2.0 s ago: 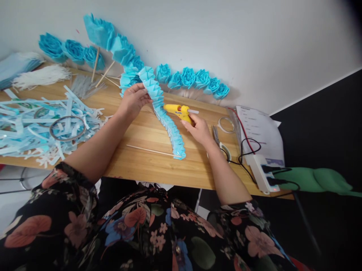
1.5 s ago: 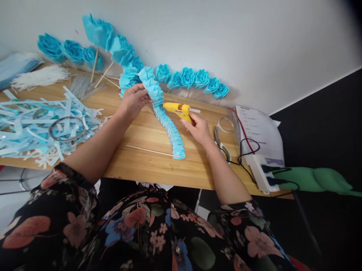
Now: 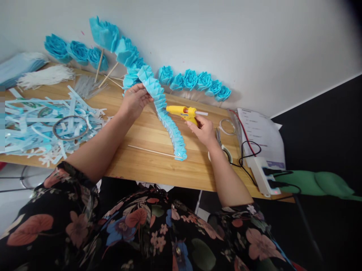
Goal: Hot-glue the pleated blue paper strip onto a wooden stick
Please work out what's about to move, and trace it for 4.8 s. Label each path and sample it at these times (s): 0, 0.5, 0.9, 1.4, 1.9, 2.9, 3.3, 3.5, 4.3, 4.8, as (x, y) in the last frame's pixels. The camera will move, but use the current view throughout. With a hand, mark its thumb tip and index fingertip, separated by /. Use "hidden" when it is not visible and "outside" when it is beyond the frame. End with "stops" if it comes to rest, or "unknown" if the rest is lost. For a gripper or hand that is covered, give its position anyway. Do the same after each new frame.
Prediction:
yellow hot glue gun: (187, 113) (187, 113) (189, 110) (191, 109) (191, 108) (194, 106) (194, 106) (192, 106) (199, 101) (197, 103)
pleated blue paper strip: (163, 114) (163, 115) (163, 114) (164, 116) (164, 117) (166, 120) (168, 121) (168, 122) (165, 118) (166, 118)
left hand: (150, 87)/(148, 88) (156, 91)/(154, 90) (157, 93)/(154, 92) (160, 94)/(156, 94) (162, 98)/(159, 95) (163, 102)/(160, 102) (164, 105)/(161, 106) (165, 106)/(163, 107) (162, 92)/(155, 94) (160, 89)/(153, 98)
right hand: (185, 122)/(184, 118) (185, 121)/(185, 118) (188, 120)/(186, 116) (190, 119)/(187, 116) (190, 119)/(187, 115) (191, 117)/(189, 112) (191, 118)/(189, 114) (191, 118)/(188, 113) (199, 113)/(194, 108) (196, 114)/(193, 108)

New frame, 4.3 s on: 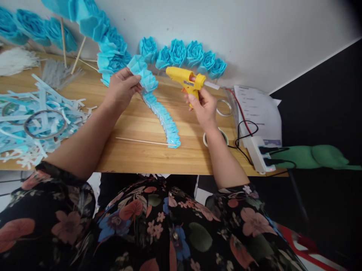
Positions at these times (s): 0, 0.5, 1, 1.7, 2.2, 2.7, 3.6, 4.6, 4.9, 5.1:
yellow hot glue gun: (189, 81) (187, 83) (189, 83) (206, 68) (192, 74) (188, 76) (188, 77) (194, 77) stops
pleated blue paper strip: (154, 104) (155, 105) (157, 102) (160, 107) (168, 118) (168, 117) (168, 118) (160, 106) (161, 109) (162, 109)
left hand: (145, 73)/(138, 77) (143, 70)/(136, 82) (138, 73)/(135, 82) (159, 84)/(148, 92) (170, 103)/(162, 108) (172, 105)/(167, 108) (170, 105)/(167, 108) (150, 84)/(145, 90) (152, 90)/(150, 91) (152, 92)/(151, 93)
right hand: (189, 95)/(184, 90) (186, 96)/(183, 90) (187, 96)/(185, 90) (192, 90)/(194, 84) (178, 100)/(183, 84) (177, 100)/(182, 89) (177, 99)/(181, 87) (191, 90)/(190, 95) stops

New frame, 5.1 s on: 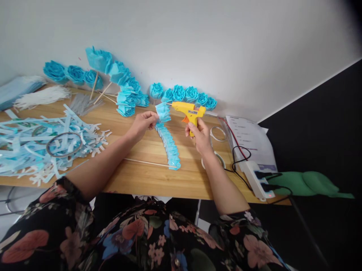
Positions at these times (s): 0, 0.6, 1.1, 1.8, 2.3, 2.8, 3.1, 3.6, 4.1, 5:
yellow hot glue gun: (191, 111) (195, 110) (192, 112) (186, 116) (187, 115) (186, 116) (189, 115) (188, 114) (184, 118) (187, 116)

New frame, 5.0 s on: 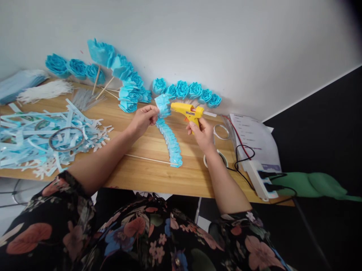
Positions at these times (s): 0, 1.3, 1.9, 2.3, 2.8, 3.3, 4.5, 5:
yellow hot glue gun: (191, 112) (192, 112) (190, 112) (188, 113) (187, 114) (188, 114) (182, 117) (188, 113)
left hand: (161, 111)/(156, 115) (161, 112)/(156, 115) (154, 105)/(151, 109) (154, 102)/(150, 109) (160, 105)/(154, 110) (160, 105)/(154, 110) (154, 97)/(148, 104) (153, 98)/(148, 105)
right hand: (190, 121)/(187, 122) (190, 121)/(187, 122) (189, 121)/(187, 122) (187, 122)/(185, 123) (185, 122)/(184, 125) (187, 123)/(185, 124) (179, 126)/(180, 123) (184, 123)/(184, 122)

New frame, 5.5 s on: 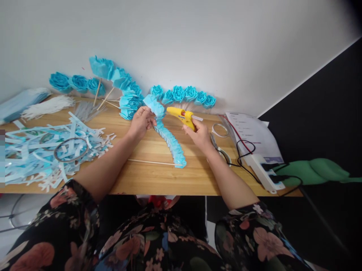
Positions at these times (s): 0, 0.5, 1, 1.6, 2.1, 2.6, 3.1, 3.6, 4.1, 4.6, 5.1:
left hand: (153, 103)/(149, 111) (153, 103)/(150, 110) (157, 113)/(151, 108) (151, 111)/(149, 108) (153, 108)/(151, 109) (155, 113)/(154, 105) (156, 113)/(156, 105) (156, 113)/(156, 105) (154, 111)/(153, 104) (154, 110)/(153, 104) (156, 107)/(155, 106)

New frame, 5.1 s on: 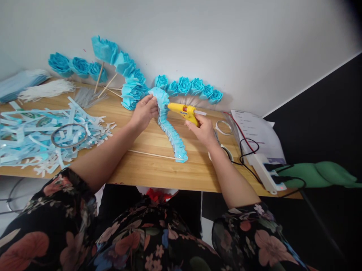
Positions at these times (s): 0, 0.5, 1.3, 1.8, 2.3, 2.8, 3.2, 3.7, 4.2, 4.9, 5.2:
left hand: (160, 97)/(159, 97) (161, 106)/(161, 96) (159, 105)/(159, 95) (158, 103)/(158, 94) (161, 105)/(160, 95) (158, 103)/(157, 94) (160, 104)/(159, 94) (162, 105)/(162, 96) (163, 107)/(162, 96) (159, 106)/(158, 95) (159, 106)/(158, 95)

